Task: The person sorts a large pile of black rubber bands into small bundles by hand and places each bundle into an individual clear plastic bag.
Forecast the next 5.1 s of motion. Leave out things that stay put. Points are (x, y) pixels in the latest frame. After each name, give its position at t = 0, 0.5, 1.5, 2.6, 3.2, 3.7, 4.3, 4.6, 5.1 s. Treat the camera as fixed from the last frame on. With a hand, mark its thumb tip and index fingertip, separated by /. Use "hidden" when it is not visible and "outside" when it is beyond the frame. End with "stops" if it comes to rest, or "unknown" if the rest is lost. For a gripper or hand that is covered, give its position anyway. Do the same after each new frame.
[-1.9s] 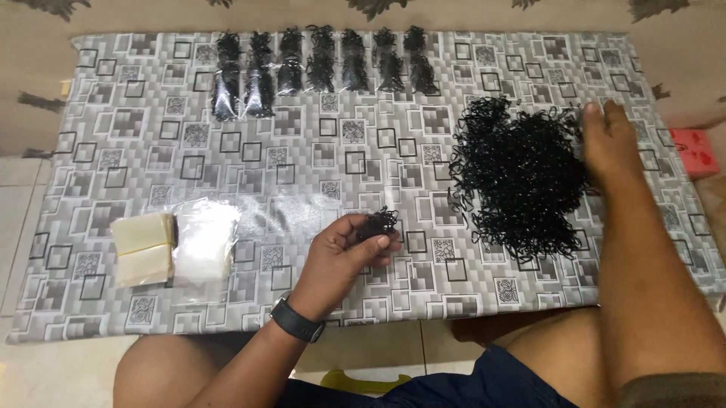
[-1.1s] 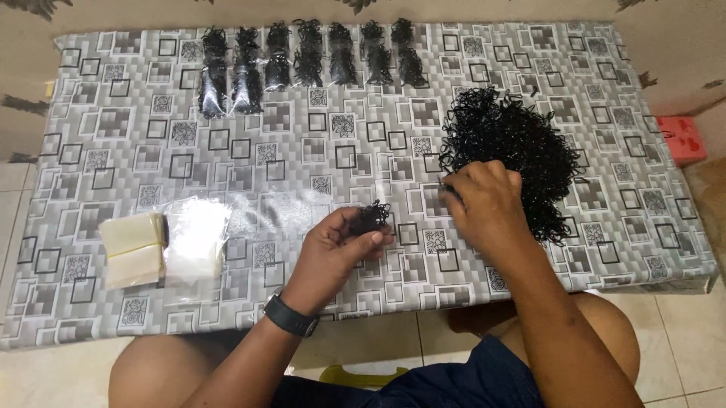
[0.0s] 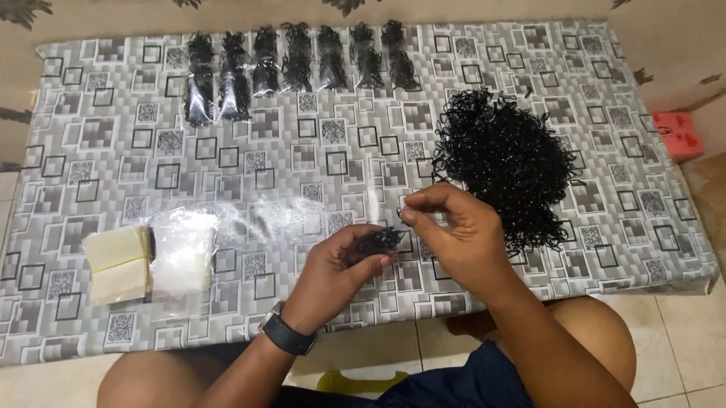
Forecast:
clear plastic bag filled with black rubber bands: (377, 241) (375, 239) (377, 237) (372, 233) (372, 232) (379, 243) (357, 217) (365, 222) (375, 235)
left hand: (388, 260)/(382, 229) (388, 256)/(383, 226) (388, 256)/(385, 226) (383, 248)/(382, 226) (382, 246)/(379, 227) (387, 257)/(384, 231) (358, 222)/(363, 217) (377, 238)/(371, 216) (386, 254)/(381, 221)
right hand: (406, 215)/(408, 205) (410, 214)/(398, 201) (405, 214)/(397, 209) (422, 210)/(404, 176) (458, 189)/(453, 182) (396, 217)/(403, 202) (442, 204)/(442, 178) (461, 192)/(452, 182) (448, 200)/(447, 180)

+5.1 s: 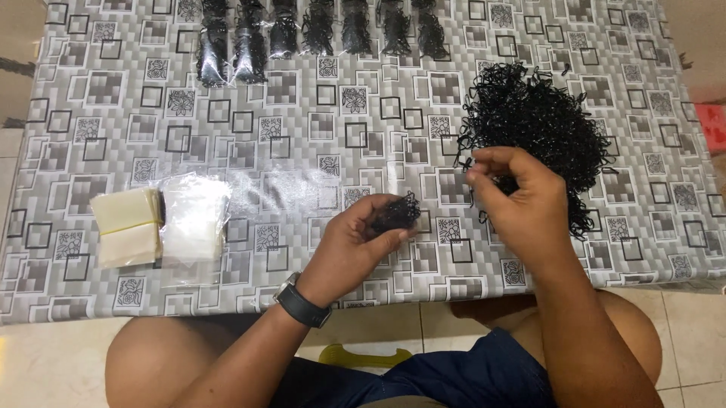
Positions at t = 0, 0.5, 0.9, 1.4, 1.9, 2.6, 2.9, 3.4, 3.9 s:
right hand: (473, 182)/(475, 160) (423, 204)/(422, 180) (469, 173)/(468, 154) (451, 246)/(437, 239) (530, 158)/(526, 157) (509, 154)/(522, 133) (525, 146)/(525, 138) (567, 146)/(549, 121) (508, 139)/(510, 132)

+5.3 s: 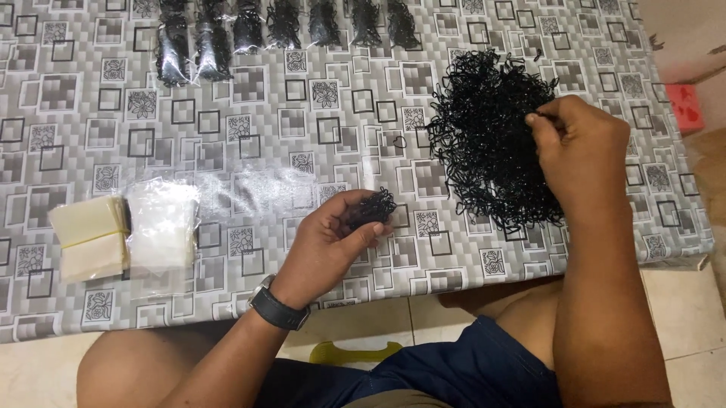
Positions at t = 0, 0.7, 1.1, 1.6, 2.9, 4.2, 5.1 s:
right hand: (533, 117)/(534, 117) (513, 152)/(505, 138) (532, 137)/(526, 104) (518, 144)/(510, 129) (477, 140)/(474, 132) (470, 178)/(463, 170) (404, 193)/(386, 188)

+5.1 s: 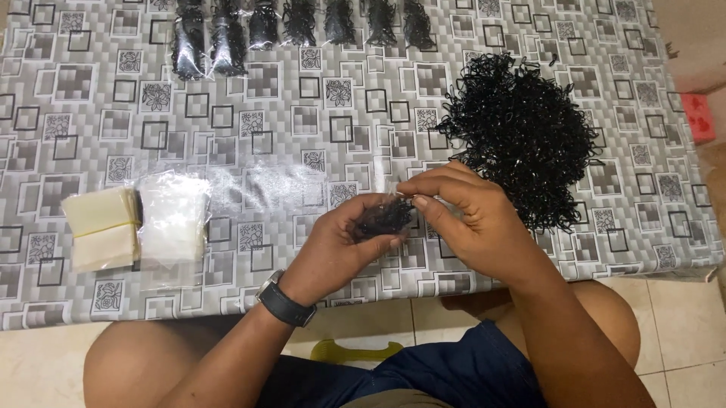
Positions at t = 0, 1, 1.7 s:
clear plastic bag filled with black rubber bands: (382, 218) (369, 200) (288, 117)
left hand: (395, 243)/(394, 199) (383, 216)/(381, 197) (313, 135)/(296, 114)
right hand: (419, 196)/(401, 190) (420, 178)/(410, 180) (408, 187)/(405, 167)

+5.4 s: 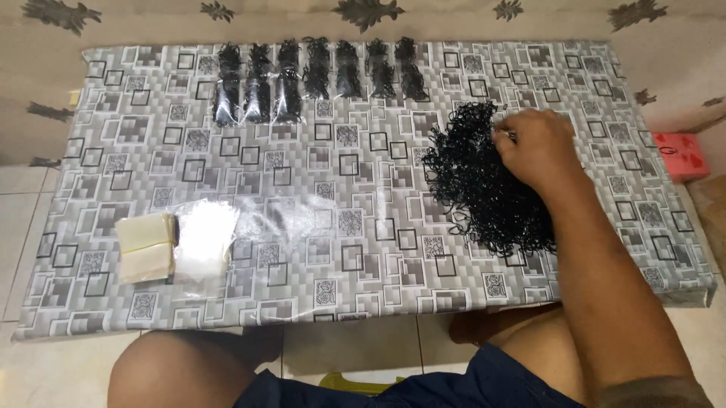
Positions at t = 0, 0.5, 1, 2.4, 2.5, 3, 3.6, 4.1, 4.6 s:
small clear plastic bag: hidden hidden hidden (210, 237) (206, 236) (296, 212) (329, 222) (364, 237) (370, 232)
right hand: (495, 135)/(497, 127) (500, 140)/(497, 134) (477, 191)/(487, 157) (510, 177)/(501, 164) (506, 174)/(503, 168) (481, 196)/(487, 178) (509, 181)/(498, 168) (389, 231)/(383, 216) (386, 226)/(388, 225)

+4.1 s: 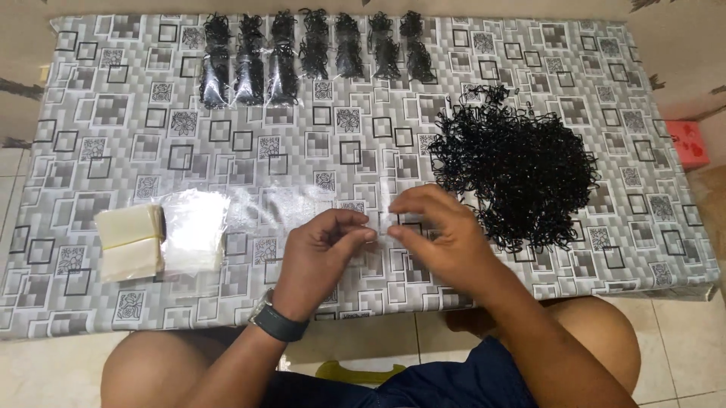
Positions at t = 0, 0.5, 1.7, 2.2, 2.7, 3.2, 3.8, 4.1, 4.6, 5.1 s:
small clear plastic bag: (370, 233) (376, 228) (379, 231) (354, 227) (354, 223) (362, 224) (363, 225) (361, 222) stops
left hand: (372, 233)/(368, 219) (378, 245)/(365, 202) (384, 251)/(386, 200) (373, 237)/(357, 194) (378, 236)/(358, 193) (384, 239)/(364, 194) (387, 240)/(367, 193) (385, 239)/(362, 192) stops
right hand: (398, 228)/(392, 212) (394, 222)/(396, 221) (397, 246)/(373, 218) (441, 196)/(436, 173) (469, 178)/(469, 172) (421, 205)/(417, 193) (414, 192)/(403, 188) (417, 237)/(412, 206) (431, 181)/(432, 148) (462, 170)/(468, 167)

